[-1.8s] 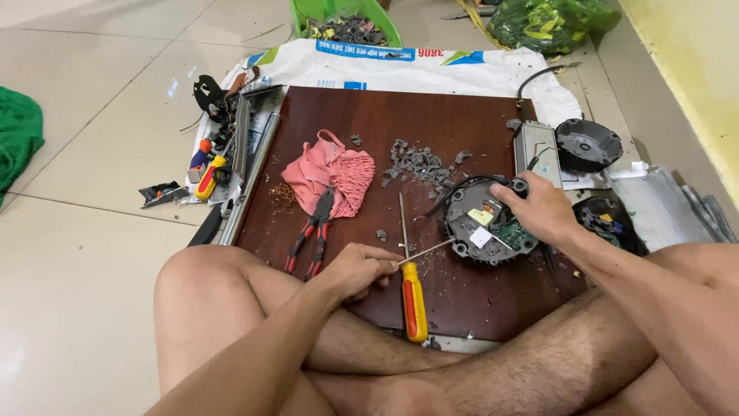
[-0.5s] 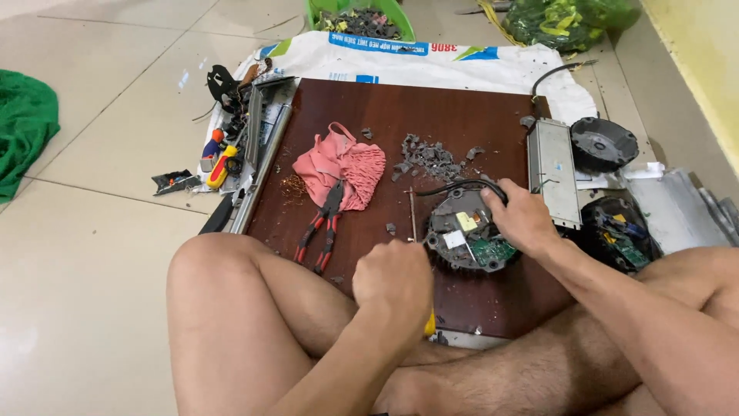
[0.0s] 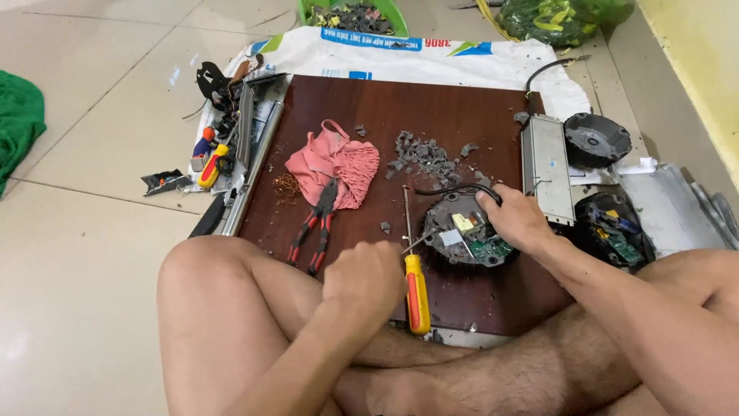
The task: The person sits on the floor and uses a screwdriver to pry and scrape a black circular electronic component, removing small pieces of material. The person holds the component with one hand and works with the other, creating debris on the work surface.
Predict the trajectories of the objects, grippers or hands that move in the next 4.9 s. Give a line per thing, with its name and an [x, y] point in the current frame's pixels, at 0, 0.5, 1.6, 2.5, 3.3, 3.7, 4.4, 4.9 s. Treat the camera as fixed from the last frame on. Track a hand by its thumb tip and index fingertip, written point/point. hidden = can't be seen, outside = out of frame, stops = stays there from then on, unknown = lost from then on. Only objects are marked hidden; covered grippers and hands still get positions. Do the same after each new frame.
black circular electronic component: [470, 230] [476, 242] [461, 247] [460, 247] [459, 237] [461, 234] stops
dark-handled screwdriver: [406, 250] hidden [392, 255] [393, 272] [402, 264] [408, 260] [411, 262] [412, 266]
left hand: [384, 272]/[393, 268] [434, 270]/[423, 263] [371, 262]/[378, 269] [376, 290]/[386, 278] [398, 265]/[403, 272] [398, 286]/[401, 278] [404, 289]/[409, 268] [409, 286]/[412, 272]
right hand: [481, 195]/[487, 204] [461, 207]/[469, 208] [469, 204]/[473, 210] [470, 200]/[472, 203] [472, 199]/[478, 194] [476, 191]/[486, 181] [473, 186]/[481, 190] [471, 185]/[480, 181]

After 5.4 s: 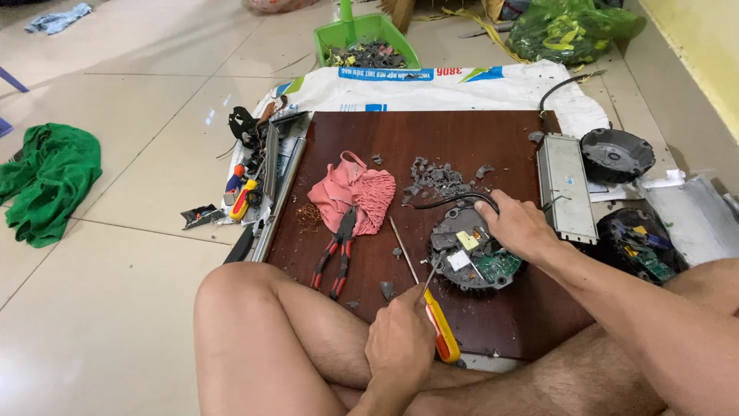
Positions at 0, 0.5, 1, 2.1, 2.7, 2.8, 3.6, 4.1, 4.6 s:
black circular electronic component: [475, 248] [472, 256] [466, 264] [467, 260] [469, 248] [471, 246] [462, 255] [481, 228] [507, 254]
dark-handled screwdriver: [424, 289] [415, 291] [393, 262] [402, 272] [399, 291] [403, 292] [407, 277] [412, 279] [434, 289]
left hand: [418, 306]/[426, 295] [414, 303]/[420, 283] [389, 285]/[393, 279] [404, 298]/[404, 282] [394, 315]/[394, 298] [394, 315]/[400, 304] [393, 309]/[402, 295] [394, 301]/[406, 304] [427, 303]/[436, 295]
right hand: [483, 205]/[490, 207] [491, 222]/[505, 217] [458, 229]/[473, 208] [471, 244]/[504, 226] [464, 240]/[493, 201] [463, 242]/[495, 207] [463, 240]/[496, 218] [469, 216]/[494, 179] [493, 239]/[508, 206]

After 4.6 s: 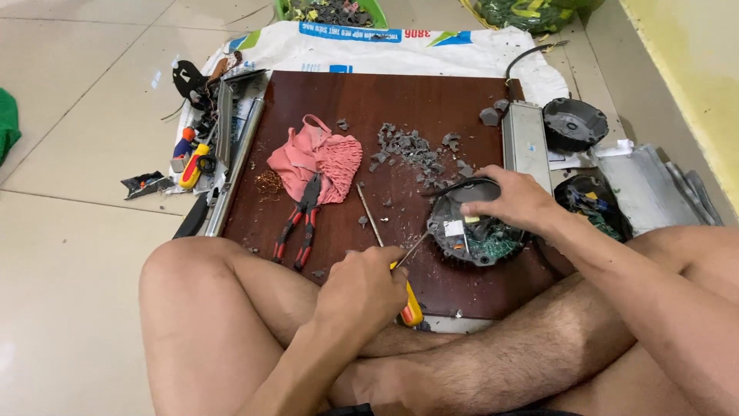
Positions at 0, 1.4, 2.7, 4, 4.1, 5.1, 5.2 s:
black circular electronic component: [475, 224] [468, 231] [468, 226] [453, 236] [458, 236] [473, 218] [474, 218]
dark-handled screwdriver: [404, 258] hidden [402, 273] [410, 254] [405, 261] [427, 237] [428, 248]
left hand: [397, 271]/[406, 264] [397, 271]/[396, 260] [392, 295]/[398, 284] [400, 286]/[397, 293] [394, 293]/[395, 288] [419, 244]/[420, 237] [420, 260]/[430, 245]
right hand: [462, 210]/[477, 177] [452, 210]/[477, 198] [454, 209]/[483, 188] [444, 215]/[481, 198] [451, 215]/[491, 188] [474, 194]/[509, 194] [475, 193]/[510, 194]

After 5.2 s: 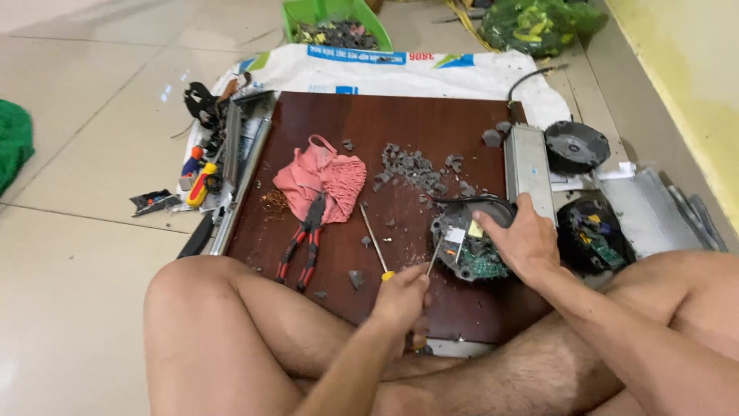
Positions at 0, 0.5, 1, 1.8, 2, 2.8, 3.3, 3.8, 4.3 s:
black circular electronic component: [475, 238] [475, 239] [480, 241] [468, 244] [475, 244] [458, 258] [462, 253] [464, 256] [445, 255]
dark-handled screwdriver: [430, 268] [444, 248] [461, 253] [441, 235] [437, 240] [421, 258] [411, 270] [408, 277] [392, 277]
left hand: [421, 281]/[431, 265] [430, 246]/[422, 250] [435, 256]/[434, 260] [413, 252]/[408, 247] [434, 260]/[433, 265] [414, 278]/[418, 272] [404, 290]/[413, 275] [398, 305]/[405, 282] [385, 302]/[388, 283]
right hand: [475, 214]/[511, 214] [476, 214]/[514, 214] [477, 216]/[514, 211] [453, 225]/[473, 201] [456, 224]/[480, 208] [440, 227]/[454, 230] [438, 232]/[454, 240] [478, 184]/[501, 166] [443, 232]/[464, 216]

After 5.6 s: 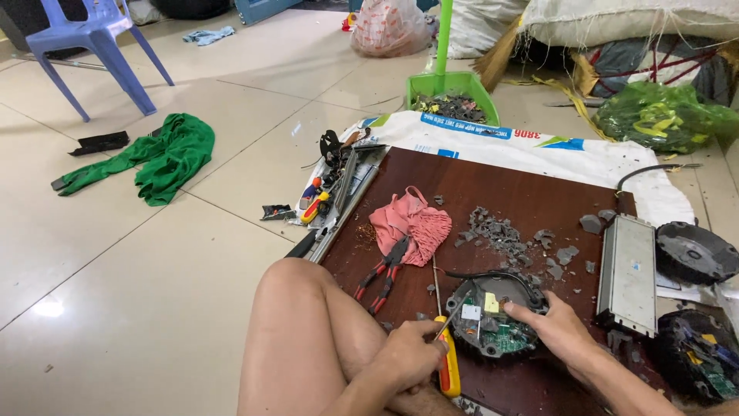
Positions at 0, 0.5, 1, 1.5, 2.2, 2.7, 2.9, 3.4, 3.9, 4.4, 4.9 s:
black circular electronic component: [495, 315] [493, 316] [496, 315] [496, 313] [547, 316] [542, 315] [538, 323] [539, 326] [535, 331] [529, 327] [544, 330]
dark-handled screwdriver: [443, 327] [441, 330] [443, 331] [443, 330] [466, 350] [457, 322] [459, 324] [463, 317] [472, 319] hidden hidden
left hand: [437, 349]/[441, 333] [438, 360]/[444, 350] [446, 360]/[445, 349] [449, 356]/[445, 338] [458, 380]/[458, 353] [442, 334]/[453, 329] [443, 334]/[456, 333] [443, 328]/[449, 331] [434, 327]/[430, 326] [445, 323]/[445, 319] [481, 329]/[486, 324]
right hand: [506, 310]/[549, 297] [508, 313]/[535, 301] [509, 309]/[550, 297] [514, 305]/[534, 296] [566, 315]/[593, 317] [550, 308]/[597, 321] [538, 321]/[586, 331] [547, 306]/[592, 308] [537, 294]/[554, 281] [530, 278]/[542, 280] [544, 281]/[556, 286]

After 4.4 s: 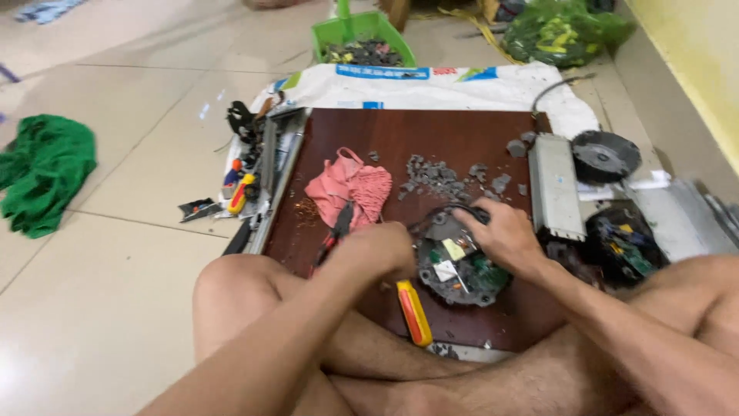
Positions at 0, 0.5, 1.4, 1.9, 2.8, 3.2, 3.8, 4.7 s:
black circular electronic component: [460, 258] [471, 257] [473, 266] [471, 265] [474, 264] [484, 246] [497, 252] [479, 253]
dark-handled screwdriver: hidden hidden [430, 278] [423, 277] [409, 276] [409, 271] [420, 270] [434, 268]
left hand: [386, 274]/[386, 270] [419, 270]/[424, 265] [418, 294]/[423, 287] [415, 270]/[412, 266] [403, 291]/[404, 281] [399, 281]/[413, 282] [457, 261]/[452, 267] [430, 293]/[434, 287]
right hand: [456, 212]/[467, 213] [468, 213]/[479, 215] [495, 231]/[515, 231] [483, 227]/[491, 230] [472, 238]/[496, 233] [485, 219]/[511, 215] [478, 230]/[500, 222] [482, 227]/[508, 225]

